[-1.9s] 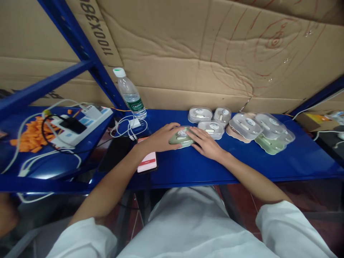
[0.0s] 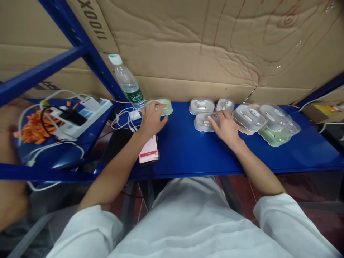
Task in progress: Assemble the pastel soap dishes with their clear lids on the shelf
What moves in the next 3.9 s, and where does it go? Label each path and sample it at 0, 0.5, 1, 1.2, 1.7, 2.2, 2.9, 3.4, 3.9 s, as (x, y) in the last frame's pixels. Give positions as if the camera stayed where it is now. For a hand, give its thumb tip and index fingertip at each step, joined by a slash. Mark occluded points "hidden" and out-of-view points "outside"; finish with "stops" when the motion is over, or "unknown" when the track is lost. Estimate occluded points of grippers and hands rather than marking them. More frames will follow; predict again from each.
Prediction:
gray soap dish body: (207, 122) (175, 118) (172, 118) (173, 122) (176, 122) (175, 115) (175, 126) (172, 137) (197, 115)
clear lid: (207, 119) (174, 115) (170, 115) (170, 116) (170, 115) (170, 112) (167, 111) (181, 117) (181, 117)
gray soap dish body: (202, 107) (202, 107) (200, 112) (201, 116) (200, 116) (199, 115) (203, 115) stops
clear lid: (202, 103) (202, 103) (200, 108) (201, 111) (202, 109) (202, 106) (204, 104) (204, 104) hidden
left hand: (168, 116)/(168, 106) (177, 126)/(179, 120) (174, 123)/(174, 114) (173, 117)/(171, 111) (179, 129)/(178, 128) (176, 118)/(177, 118) (162, 111)/(160, 103) (159, 113)/(161, 102) (163, 111)/(160, 104)
right hand: (209, 119)/(211, 115) (201, 122)/(202, 109) (202, 121)/(204, 110) (206, 118)/(205, 112) (201, 123)/(202, 119) (207, 118)/(205, 117) (195, 133)/(191, 127) (186, 151)/(177, 144) (198, 128)/(191, 122)

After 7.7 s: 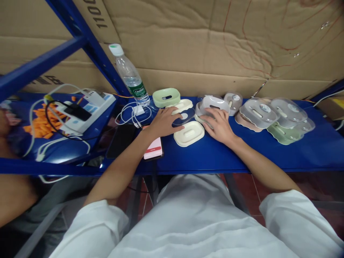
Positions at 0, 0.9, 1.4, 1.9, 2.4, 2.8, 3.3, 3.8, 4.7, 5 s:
cream soap dish base: (181, 106) (167, 93) (168, 86) stops
gray soap dish body: (215, 105) (218, 102) (201, 104) (198, 105) (186, 120) stops
gray soap dish body: (201, 110) (201, 110) (201, 110) (180, 114) (179, 114) (179, 114) (180, 113) (181, 116) hidden hidden
gray soap dish body: (259, 114) (259, 114) (259, 114) (259, 114) (259, 114) (271, 128) (264, 135) (239, 114) (181, 97) (182, 94)
cream soap dish base: hidden hidden hidden hidden hidden hidden (267, 129) (244, 116) (193, 87) (194, 96)
clear lid: (262, 110) (262, 110) (262, 110) (262, 110) (262, 110) (262, 122) (261, 135) (255, 135) stops
left hand: (182, 127)/(182, 119) (168, 108)/(171, 107) (162, 104)/(166, 98) (183, 125)/(187, 117) (181, 122)/(184, 120) (181, 121)/(184, 119) (182, 122)/(185, 120) (188, 123)/(190, 106) (184, 114)/(179, 98) (182, 112)/(179, 98)
right hand: (204, 123)/(199, 117) (211, 119)/(206, 109) (202, 119)/(195, 116) (209, 116)/(208, 99) (221, 107)/(222, 98) (231, 116)/(236, 100) (245, 134)/(250, 128) (237, 114)/(232, 110) (195, 86)/(188, 87) (183, 106)/(183, 87)

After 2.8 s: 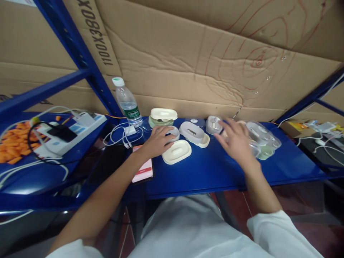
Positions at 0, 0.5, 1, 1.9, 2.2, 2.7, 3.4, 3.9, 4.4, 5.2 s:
gray soap dish body: (170, 134) (172, 133) (173, 136) hidden hidden hidden hidden hidden hidden (157, 139)
gray soap dish body: (247, 145) (245, 151) (221, 135) (174, 122) (174, 119) (170, 119) (173, 122) (180, 130) (178, 131) (177, 132)
cream soap dish base: hidden (246, 146) (229, 137) (185, 113) (187, 121) (192, 122) stops
clear lid: (241, 140) (241, 152) (232, 153) (232, 153) (232, 153) (226, 147) (224, 144) hidden hidden hidden
gray soap dish body: (214, 125) (214, 125) (214, 125) (214, 125) (214, 125) (214, 125) (214, 125) (213, 124) (210, 116) (160, 114)
cream soap dish base: hidden hidden hidden hidden hidden hidden hidden hidden (207, 120) (159, 119)
left hand: (173, 141)/(175, 139) (174, 141)/(177, 139) (179, 142)/(181, 127) (176, 135)/(172, 120) (174, 133)/(171, 121) (173, 131)/(169, 122) (170, 131)/(171, 128) (172, 134)/(175, 131) (174, 133)/(175, 129) (158, 117)/(151, 107)
right hand: (217, 135)/(219, 122) (229, 151)/(233, 146) (220, 135)/(216, 131) (186, 113)/(180, 112) (176, 129)/(175, 112) (192, 115)/(195, 107) (225, 152)/(222, 149) (200, 123)/(202, 115) (211, 113)/(212, 109) (174, 109)/(172, 104)

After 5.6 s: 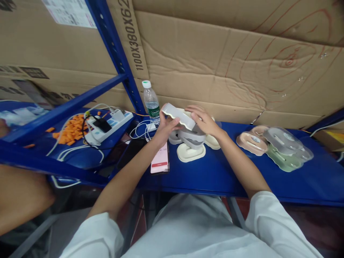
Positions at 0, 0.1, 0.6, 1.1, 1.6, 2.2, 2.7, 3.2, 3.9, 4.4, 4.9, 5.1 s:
gray soap dish body: (179, 116) (179, 117) (190, 103) (195, 112) (200, 112) (206, 112) stops
cream soap dish base: (177, 120) (177, 121) (178, 118) (168, 113) (178, 114) stops
pink soap dish body: (252, 143) (252, 143) (252, 143) (252, 143) (252, 143) (247, 141) (235, 137) (231, 137) (232, 124) stops
clear lid: (254, 140) (254, 140) (254, 140) (254, 140) (254, 140) (249, 138) (236, 134) (236, 126) hidden hidden hidden hidden
gray soap dish body: (281, 140) (281, 140) (281, 140) (281, 140) (281, 140) (281, 140) (281, 140) (281, 140) (281, 140) (279, 136) (249, 124) (231, 125)
clear lid: (285, 137) (285, 137) (285, 137) (285, 137) (285, 137) (285, 137) (285, 137) (285, 137) (285, 137) (281, 133) (250, 121) (232, 122)
left hand: (178, 118)/(170, 105) (178, 119)/(170, 104) (182, 125)/(167, 102) (174, 116)/(160, 102) (174, 116)/(162, 103) (179, 122)/(181, 123) (180, 123)/(182, 124) (182, 126)/(184, 126) (183, 127)/(185, 128) (185, 131)/(188, 132) stops
right hand: (191, 114)/(183, 112) (188, 118)/(180, 118) (200, 107)/(197, 109) (196, 112)/(191, 109) (188, 114)/(185, 113) (242, 144)/(242, 133) (232, 136)/(228, 130) (227, 141)/(226, 139) (232, 130)/(228, 128) (263, 130)/(276, 122) (243, 130)/(251, 117) (226, 133)/(233, 116)

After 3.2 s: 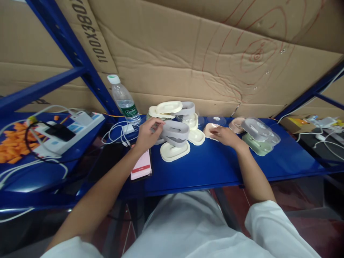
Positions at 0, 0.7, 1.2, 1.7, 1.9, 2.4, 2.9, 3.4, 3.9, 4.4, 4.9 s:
pink soap dish body: (213, 131) (212, 118) (223, 124) stops
gray soap dish body: (256, 130) (256, 130) (253, 126) (227, 116) (211, 119) (185, 140) (179, 134) (181, 131) (183, 142) (200, 126) (210, 151)
cream soap dish base: hidden hidden hidden hidden hidden hidden hidden hidden (173, 154) (181, 143) (181, 135)
clear lid: (259, 126) (259, 126) (255, 123) (228, 113) (212, 116) (188, 138) (211, 118) stops
left hand: (162, 124)/(164, 124) (163, 126)/(166, 126) (166, 130)/(169, 130) (166, 131)/(169, 130) (167, 131)/(170, 128) (183, 156)/(182, 128) (178, 149)/(172, 120) (179, 147)/(174, 121) (180, 157)/(178, 126) (179, 153)/(174, 122) (178, 147)/(173, 132)
right hand: (210, 135)/(209, 134) (213, 124)/(210, 122) (241, 121)/(250, 113) (223, 123)/(229, 110) (208, 127)/(213, 110) (187, 154)/(180, 142) (210, 128)/(214, 111) (208, 124)/(210, 113) (189, 159)/(184, 136) (208, 141)/(202, 134) (214, 163)/(209, 156)

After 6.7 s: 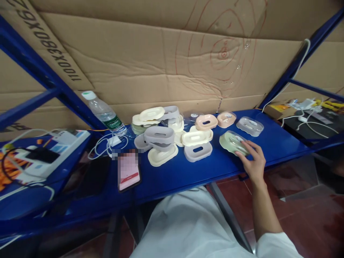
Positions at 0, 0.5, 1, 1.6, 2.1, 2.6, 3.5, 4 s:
green soap dish body: (234, 144) (177, 172) (182, 177) (177, 172) (184, 129) stops
cream soap dish base: hidden hidden (181, 176) (175, 187) (178, 181) (187, 158) (191, 117) (191, 117)
clear lid: (236, 140) (175, 163) (191, 127) (183, 118) (183, 118) hidden hidden hidden
pink soap dish with clear lid: (226, 120) (226, 120) (226, 120) (226, 120) (226, 120) (226, 120) (226, 119) (234, 136)
right hand: (236, 152)/(241, 142) (188, 182)/(185, 166) (192, 139)/(187, 130) (189, 175)/(181, 168) (198, 134)/(190, 130) (201, 163)/(190, 160) (213, 120)/(216, 112) (227, 139)/(235, 133)

